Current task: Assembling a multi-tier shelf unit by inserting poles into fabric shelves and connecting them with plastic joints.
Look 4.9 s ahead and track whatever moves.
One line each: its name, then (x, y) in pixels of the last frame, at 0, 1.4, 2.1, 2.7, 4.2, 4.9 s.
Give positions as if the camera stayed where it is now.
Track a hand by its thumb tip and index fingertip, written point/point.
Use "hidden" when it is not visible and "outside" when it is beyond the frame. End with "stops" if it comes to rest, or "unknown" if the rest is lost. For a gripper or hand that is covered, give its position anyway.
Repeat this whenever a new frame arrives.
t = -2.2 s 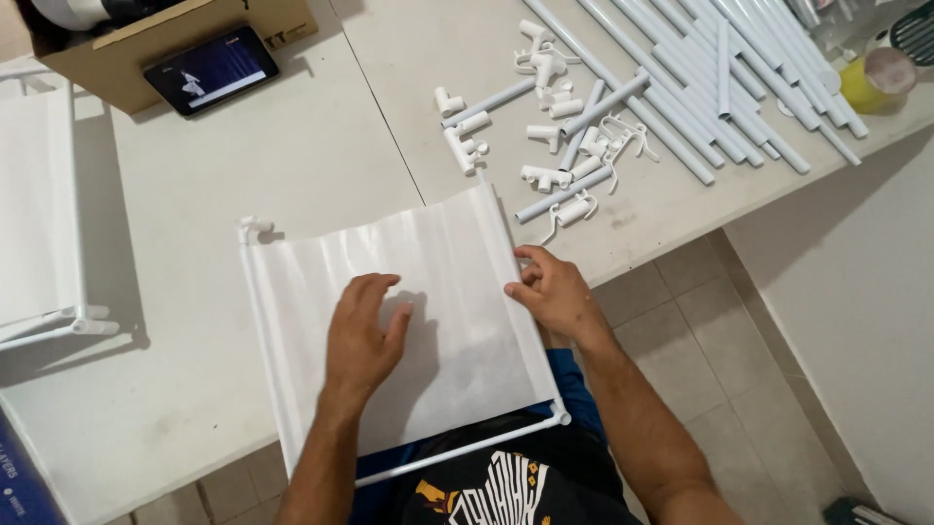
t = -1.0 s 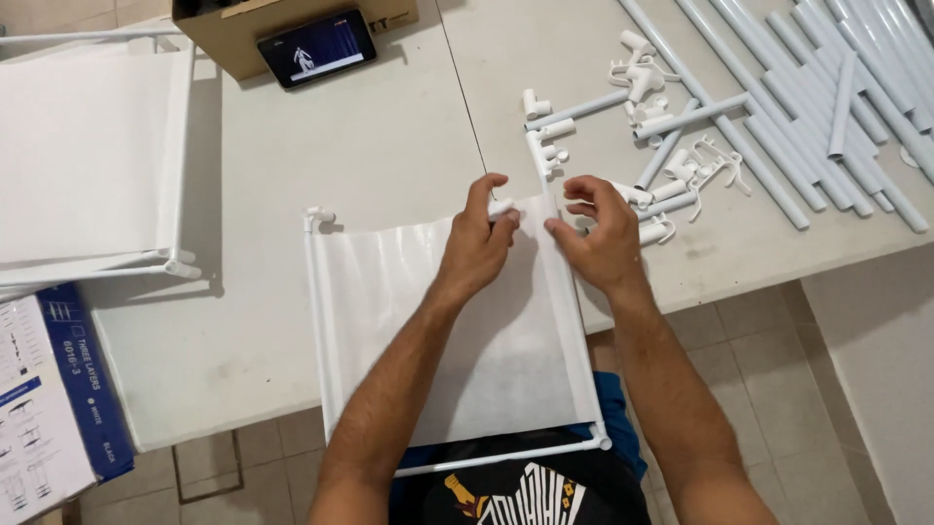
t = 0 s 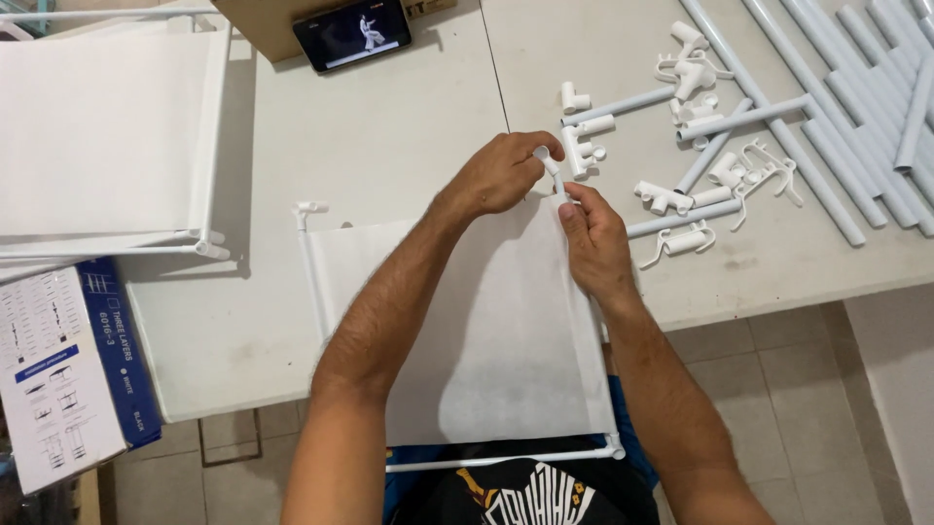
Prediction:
white fabric shelf with pole frame: (460, 328) (465, 328) (467, 329) (472, 321) (427, 239) (394, 209)
white plastic corner connector: (547, 160) (567, 165) (558, 181) (586, 170) (611, 281) (615, 281)
left hand: (527, 178)/(558, 169) (576, 149)/(573, 170) (569, 172)/(558, 190) (362, 236)/(330, 197) (405, 129)/(409, 80) (302, 298)/(281, 269)
right hand: (574, 203)/(567, 187) (586, 251)/(575, 283) (573, 260)/(569, 291) (598, 254)/(587, 281) (632, 336)/(620, 331) (644, 309)/(641, 287)

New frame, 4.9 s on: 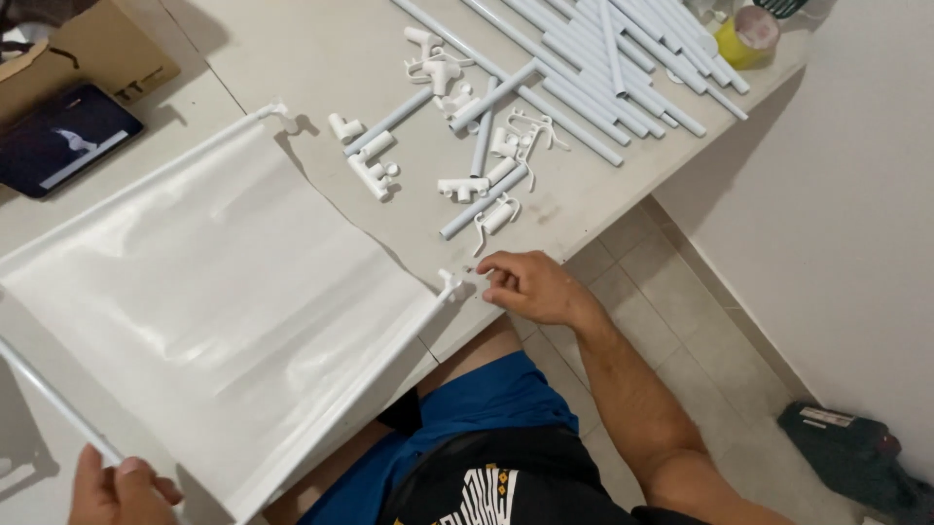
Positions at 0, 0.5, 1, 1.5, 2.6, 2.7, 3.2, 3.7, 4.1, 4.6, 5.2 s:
white fabric shelf with pole frame: (212, 306) (174, 301) stops
white plastic corner connector: (451, 283) (391, 296) stops
thin white pole: (686, 70) (686, 70) (670, 42) (686, 59) (650, 82) stops
right hand: (486, 296)/(478, 276) (585, 143)/(610, 116) (735, 111)/(736, 109) (754, 132)/(749, 134) (635, 68)/(674, 33) (638, 61)/(669, 37) (655, 64)/(678, 52) (696, 70)/(705, 58) (720, 86)/(716, 90) (704, 113)/(704, 128) (663, 66)/(678, 61)

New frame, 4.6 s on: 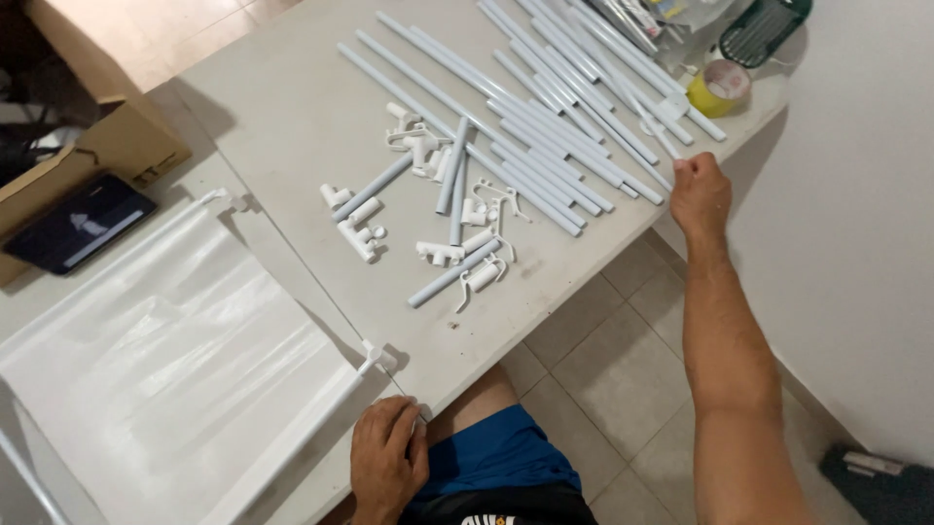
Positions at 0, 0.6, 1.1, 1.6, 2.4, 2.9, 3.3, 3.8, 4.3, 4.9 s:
thin white pole: (620, 136) (620, 136) (620, 136) (620, 136) (620, 136) (620, 136) (620, 136) (614, 123) (605, 120) (624, 127)
left hand: (419, 424)/(418, 407) (418, 418)/(416, 400) (423, 420)/(421, 403) (422, 426)/(421, 412) (426, 433)/(426, 419) (440, 394)/(442, 377) stops
right hand: (681, 160)/(684, 174) (635, 119)/(651, 113) (565, 254)/(572, 244) (447, 327)/(454, 335) (430, 338)/(442, 345) (525, 238)/(524, 245) (590, 169)/(602, 148) (648, 168)/(660, 160) (644, 179)/(649, 160) (654, 136)/(670, 118)

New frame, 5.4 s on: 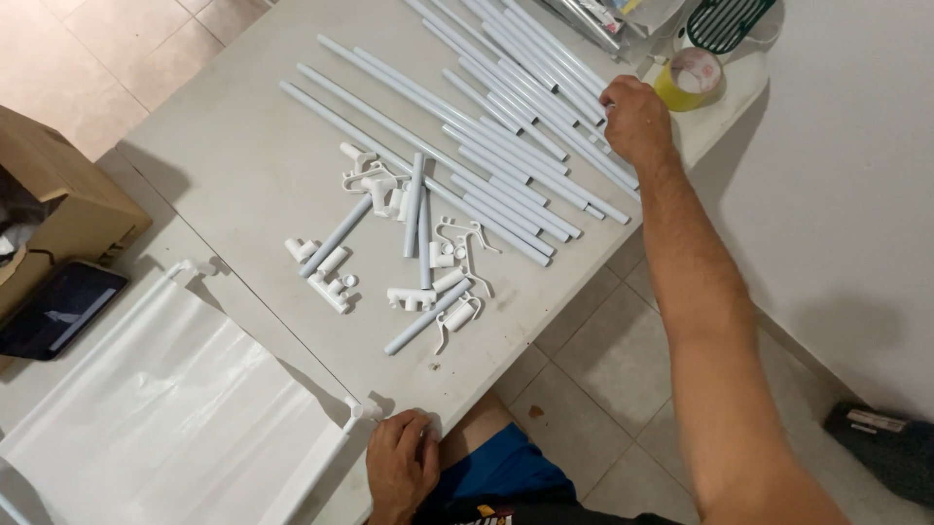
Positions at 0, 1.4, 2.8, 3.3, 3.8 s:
thin white pole: hidden (605, 107) (816, 217) (909, 195) (870, 293)
thick pale grey tube: hidden (564, 83) (535, 125) (637, 125) (595, 170)
left hand: (430, 431)/(428, 419) (431, 435)/(432, 420) (433, 443)/(432, 424) (438, 443)/(434, 431) (430, 451)/(426, 440)
right hand: (612, 109)/(604, 106) (602, 159)/(609, 152) (933, 256)/(927, 253) outside outside

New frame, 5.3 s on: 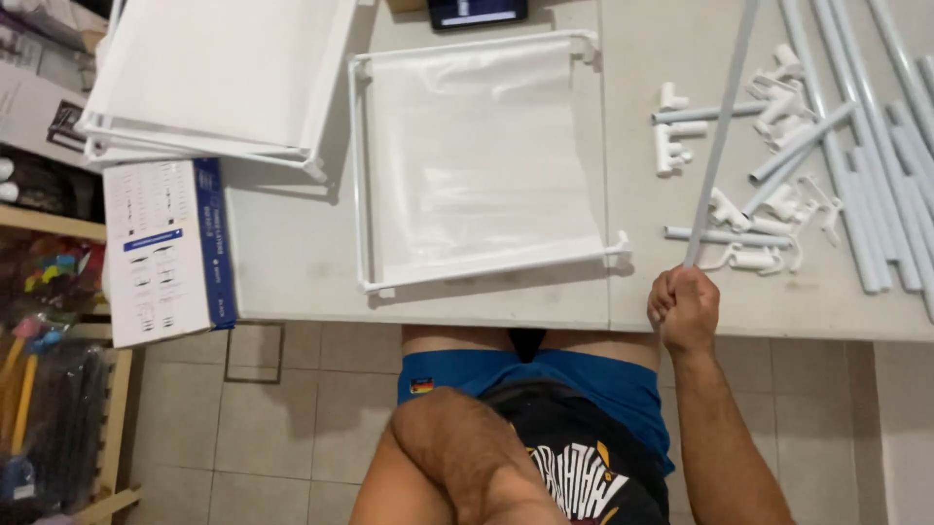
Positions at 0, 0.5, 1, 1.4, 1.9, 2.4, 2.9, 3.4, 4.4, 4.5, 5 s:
white fabric shelf with pole frame: (482, 163) (482, 163) (482, 163) (480, 170) (511, 193) (525, 239) (514, 266) (508, 278) (506, 274) (506, 275) (516, 274)
white plastic corner connector: (620, 249) (620, 249) (620, 249) (620, 249) (686, 218) (667, 194) (646, 169) (625, 142) hidden hidden hidden
thin white pole: (722, 131) (699, 137) (668, 153) (643, 159) (743, 183) (744, 81) (611, 94) (541, 165) (518, 163) stops
right hand: (694, 265)/(671, 294) (674, 268)/(648, 286) (659, 267)/(645, 270) (609, 270)/(611, 289) (606, 253)/(625, 289) (653, 219)/(685, 234) (632, 226)/(661, 230) (649, 192)/(643, 180) (621, 200)/(620, 193) (619, 199)/(618, 192) (644, 178)/(627, 184)

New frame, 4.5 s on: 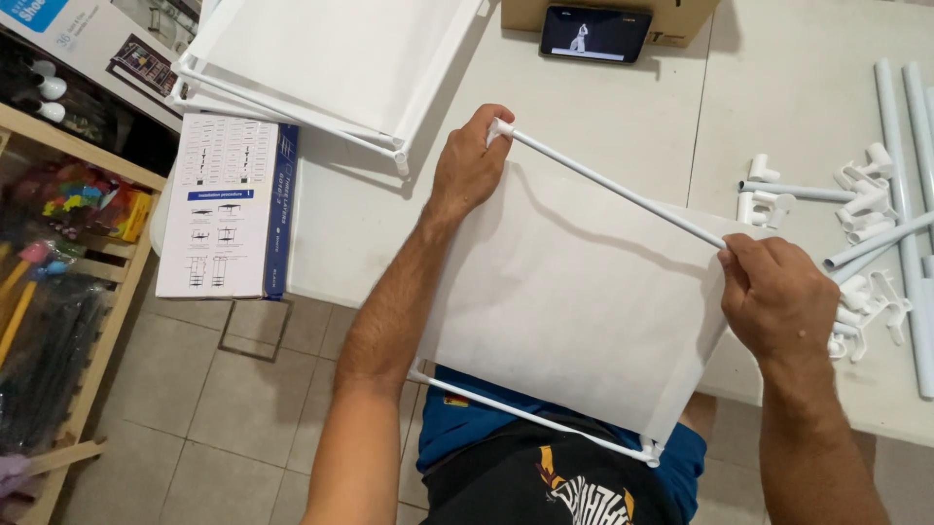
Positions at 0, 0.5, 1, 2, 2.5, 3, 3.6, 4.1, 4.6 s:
white fabric shelf with pole frame: (576, 299) (584, 300) (606, 309) (636, 319) (650, 328) (655, 321) (632, 306) (592, 307) (576, 309)
white plastic corner connector: hidden hidden hidden hidden hidden hidden hidden (798, 179) (824, 207)
thin white pole: (628, 193) (643, 190) (658, 177) (704, 189) (721, 202) (737, 213) (734, 194) (648, 179) (645, 201)
left hand: (501, 136)/(512, 129) (499, 141)/(513, 135) (510, 155)/(523, 144) (536, 174)/(546, 158) (548, 195)/(554, 178) (552, 206)/(558, 197) (512, 177)/(524, 164) (495, 169)/(479, 136) (799, 232)/(824, 227)
right hand: (729, 250)/(730, 243) (771, 235)/(757, 237) (786, 199)/(782, 207) (857, 230)/(866, 215) unknown

